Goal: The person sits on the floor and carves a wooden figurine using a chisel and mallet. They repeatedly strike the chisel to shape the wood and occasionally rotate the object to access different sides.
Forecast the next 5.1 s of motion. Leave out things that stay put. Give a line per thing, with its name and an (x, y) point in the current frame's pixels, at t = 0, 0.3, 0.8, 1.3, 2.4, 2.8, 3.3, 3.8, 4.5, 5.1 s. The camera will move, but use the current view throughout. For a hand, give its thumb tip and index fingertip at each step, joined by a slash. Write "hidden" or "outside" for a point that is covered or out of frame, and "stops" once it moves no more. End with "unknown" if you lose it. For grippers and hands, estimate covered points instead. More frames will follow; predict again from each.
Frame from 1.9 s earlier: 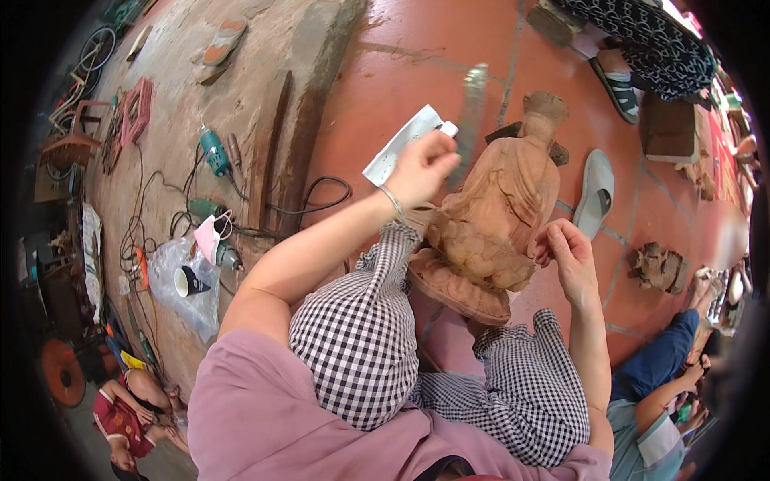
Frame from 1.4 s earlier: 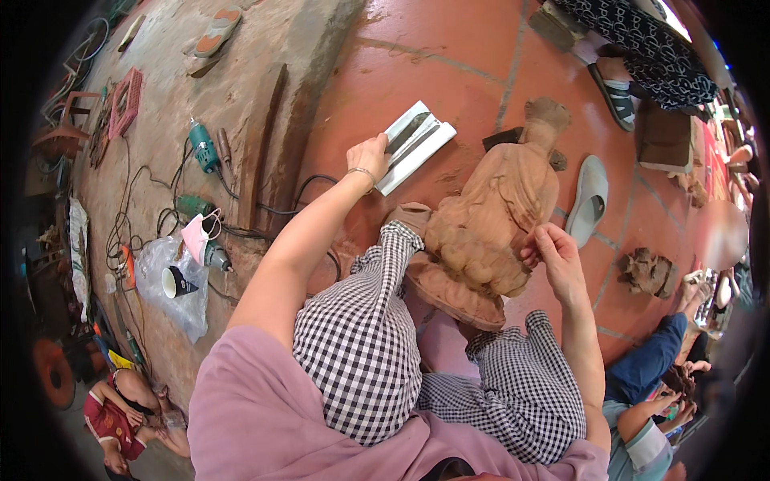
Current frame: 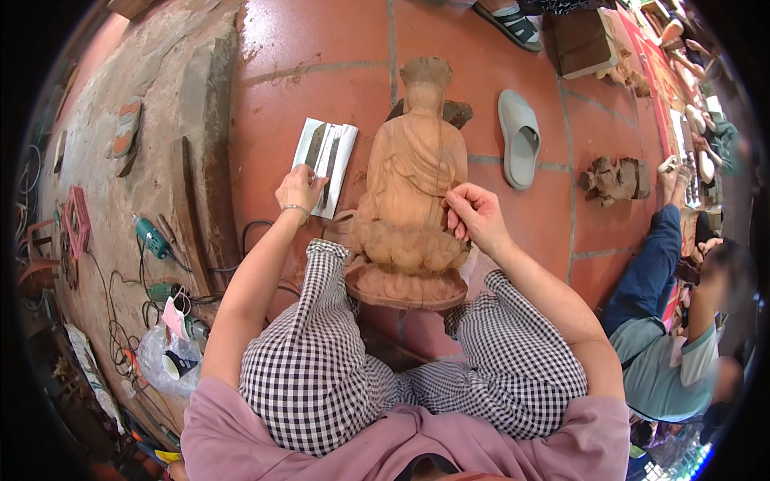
long dark steel carving blade: (331, 164) (331, 164) (331, 164) hidden (317, 149) (320, 143) (331, 128) (414, 160) (481, 111) (435, 88)
left hand: (324, 179)/(310, 176) (323, 182)/(313, 178) (319, 184)/(312, 184) (318, 182)/(311, 177) (319, 165)/(311, 162) (316, 161)/(313, 152) (331, 143)/(331, 137) (414, 167)/(410, 160) (462, 293)/(465, 279) (458, 289)/(463, 278)
right hand: (450, 193)/(444, 205) (446, 194)/(443, 206) (438, 193)/(435, 206) (438, 194)/(436, 208) (439, 195)/(436, 209) (441, 194)/(438, 208) (448, 194)/(445, 206) (474, 157)/(478, 136) (445, 140)/(449, 134) (425, 134)/(422, 116)

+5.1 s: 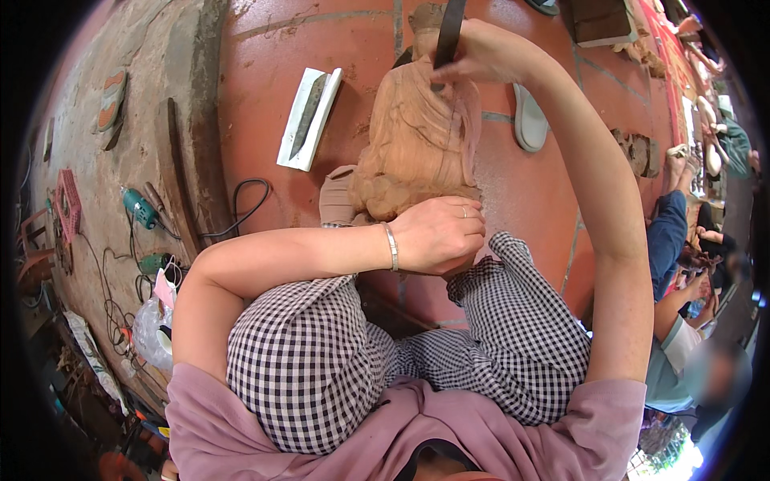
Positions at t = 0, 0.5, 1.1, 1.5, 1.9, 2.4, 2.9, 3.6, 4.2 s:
long dark steel carving blade: (449, 36) (405, 36) (390, 41) (386, 40) (390, 28) (383, 40) (385, 38) (411, 41) (532, 91)
right hand: (436, 83)/(434, 64) (431, 78)/(428, 62) (430, 78)/(433, 67) (425, 80)/(427, 68) (418, 69)/(418, 55) (432, 77)/(432, 66) (429, 81)/(427, 66) (435, 83)/(427, 65) (483, 92)/(486, 90)

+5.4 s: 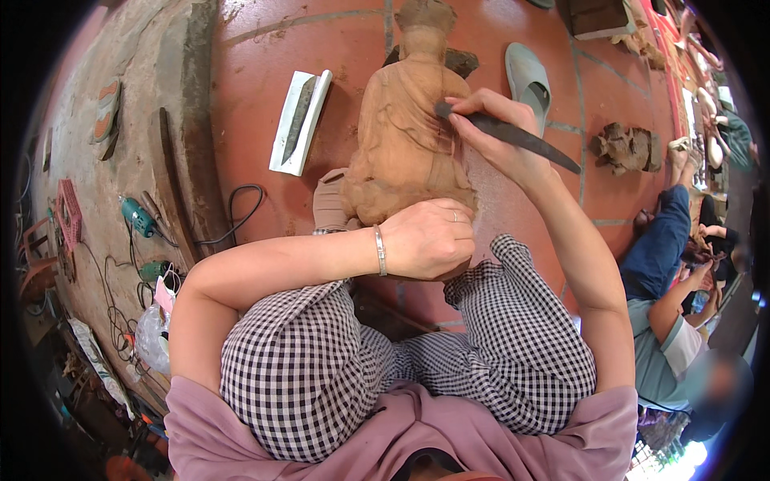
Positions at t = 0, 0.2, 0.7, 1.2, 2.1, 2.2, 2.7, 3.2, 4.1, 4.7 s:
long dark steel carving blade: (508, 133) (512, 106) (433, 50) (444, 47) (424, 48) (423, 35) (440, 44) (417, 29) (403, 37) (417, 26)
right hand: (458, 118)/(463, 112) (462, 108)/(461, 98) (444, 92)/(429, 89) (441, 91)/(423, 88) (430, 102)/(414, 81) (422, 94)/(412, 75) (422, 93)/(420, 78) (406, 77)/(401, 63) (419, 92)/(407, 81) (422, 91)/(410, 77)

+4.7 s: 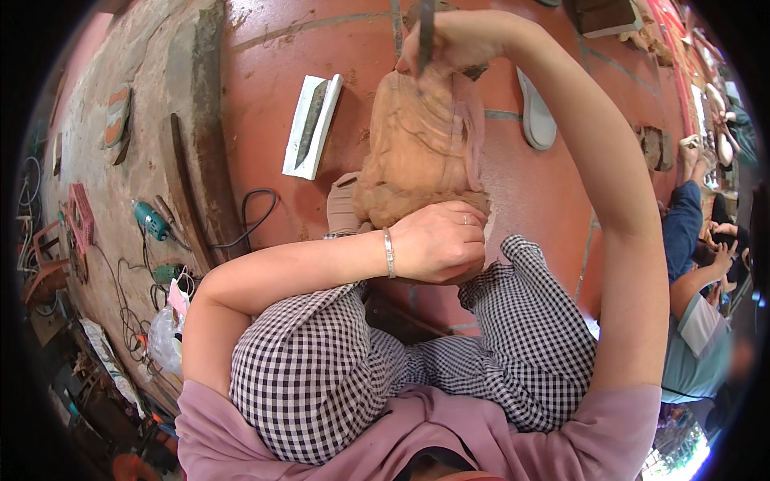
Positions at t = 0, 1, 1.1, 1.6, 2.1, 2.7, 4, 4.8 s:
long dark steel carving blade: (426, 29) (566, 97) (579, 123) (547, 166) (504, 152) (506, 121) (520, 134) (528, 131)
left hand: (470, 265)/(473, 253) (440, 237)/(465, 195) (431, 229)/(452, 183) (362, 149)/(363, 137) (401, 177)/(364, 116) (398, 172)/(368, 115) (395, 170)/(368, 114) (386, 172)/(368, 118)
right hand: (433, 94)/(421, 80) (523, 86)/(515, 94) (542, 106)/(534, 113) (509, 164)/(506, 161) (484, 183)/(488, 173) (473, 178)/(470, 166) (474, 169)/(475, 167) (478, 168)/(479, 167)

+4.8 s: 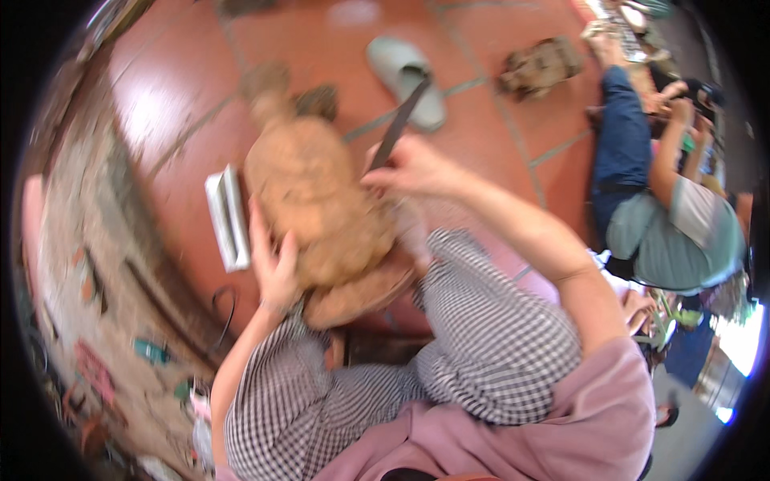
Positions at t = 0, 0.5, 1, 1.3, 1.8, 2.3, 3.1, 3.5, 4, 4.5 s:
long dark steel carving blade: (397, 126) (343, 162) (342, 158) (347, 159) (350, 147) (344, 147) (367, 139) (386, 117) (386, 136) (389, 131)
left hand: (294, 234)/(260, 196) (287, 234)/(257, 196) (284, 234)/(255, 197) (284, 235)/(256, 197) (285, 234)/(257, 196) (284, 234)/(256, 196) (291, 234)/(258, 196) (321, 250)/(303, 210) (349, 277)/(356, 275) (348, 278)/(354, 275)
right hand: (367, 187)/(370, 185) (365, 192)/(351, 191) (360, 190)/(347, 194) (359, 193)/(348, 194) (358, 200)/(347, 191) (354, 204)/(344, 192) (357, 202)/(352, 189) (356, 176)/(354, 170) (367, 195)/(366, 183) (362, 190)/(364, 184)

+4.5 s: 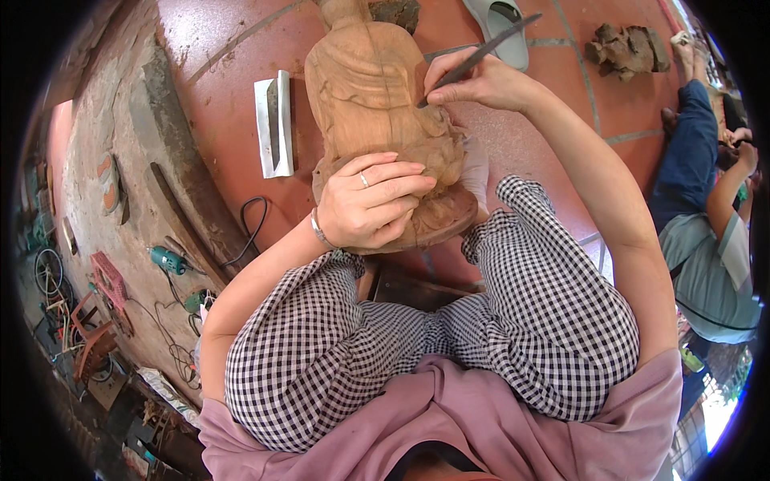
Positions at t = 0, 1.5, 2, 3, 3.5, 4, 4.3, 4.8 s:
long dark steel carving blade: (475, 58) (469, 69) (480, 63) (507, 91) (505, 99) (525, 116) (520, 117) (530, 112)
left hand: (399, 206)/(407, 204) (398, 205)/(405, 206) (399, 205)/(406, 207) (396, 247)/(434, 228) (398, 248)/(436, 227) unknown
right hand: (434, 113)/(436, 108) (434, 118)/(432, 114) (430, 104)/(432, 102) (448, 114)/(452, 118) (448, 123)/(449, 128) (459, 124)/(466, 126) (454, 127)/(459, 130) (472, 115)/(476, 120)

